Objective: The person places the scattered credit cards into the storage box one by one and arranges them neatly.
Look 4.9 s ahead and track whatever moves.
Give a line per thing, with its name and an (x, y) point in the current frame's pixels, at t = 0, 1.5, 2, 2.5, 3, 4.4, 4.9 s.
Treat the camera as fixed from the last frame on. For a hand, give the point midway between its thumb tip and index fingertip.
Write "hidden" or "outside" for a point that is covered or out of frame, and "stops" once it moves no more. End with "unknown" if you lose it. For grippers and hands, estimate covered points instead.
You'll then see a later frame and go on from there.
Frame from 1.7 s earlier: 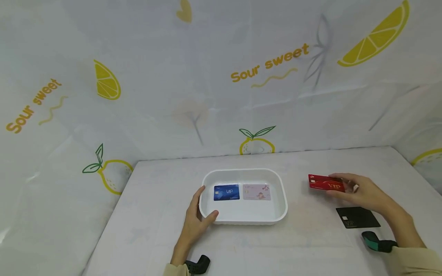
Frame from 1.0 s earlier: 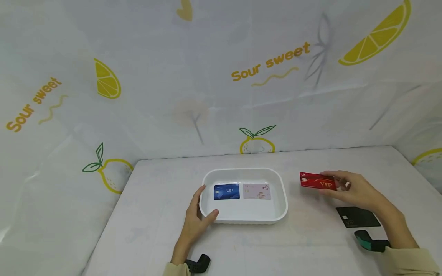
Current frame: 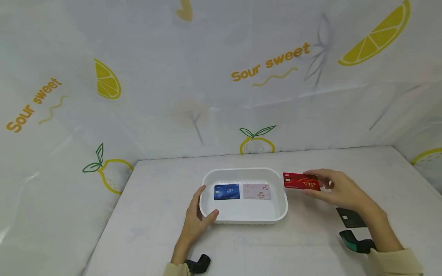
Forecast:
red VIP card: (302, 182) (268, 186) (254, 189) (240, 196) (231, 203) (227, 208) (228, 208)
right hand: (310, 184) (277, 188) (262, 193) (248, 200) (238, 206) (235, 211) (235, 211)

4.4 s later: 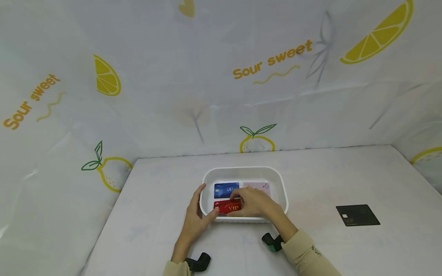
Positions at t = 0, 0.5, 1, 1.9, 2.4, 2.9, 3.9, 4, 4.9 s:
right hand: (235, 210) (235, 210) (234, 209) (236, 202) (246, 201) (254, 199) (266, 197) (267, 198) (284, 202)

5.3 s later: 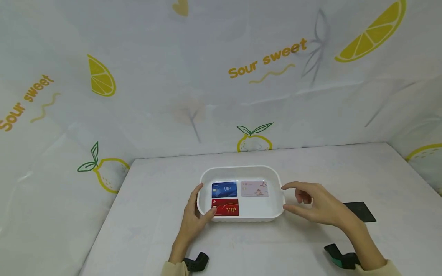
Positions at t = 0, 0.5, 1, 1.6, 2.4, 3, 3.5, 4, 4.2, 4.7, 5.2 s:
right hand: (288, 202) (299, 203) (311, 205) (329, 207) (352, 211) (365, 214) stops

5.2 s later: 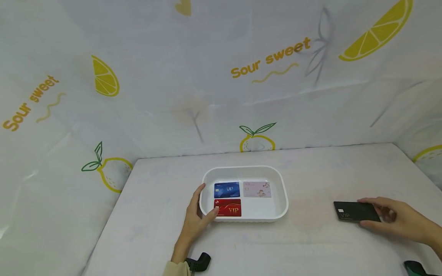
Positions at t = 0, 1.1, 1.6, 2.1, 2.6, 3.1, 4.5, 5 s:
black VIP card: (357, 212) (345, 204) (336, 201) (327, 199) (317, 196) (307, 195) (274, 197) (261, 198)
right hand: (368, 214) (356, 208) (347, 205) (337, 204) (326, 202) (316, 199) (283, 200) (270, 201)

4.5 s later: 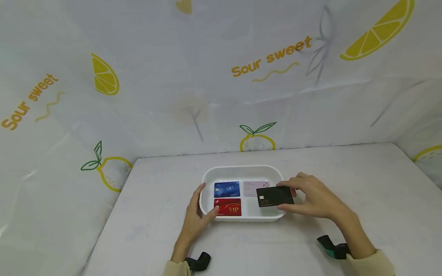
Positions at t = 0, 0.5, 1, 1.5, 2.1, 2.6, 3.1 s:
black VIP card: (275, 196) (261, 198) (259, 200) (258, 203) stops
right hand: (283, 200) (271, 200) (267, 203) (266, 205) (267, 209) (268, 210) (265, 205)

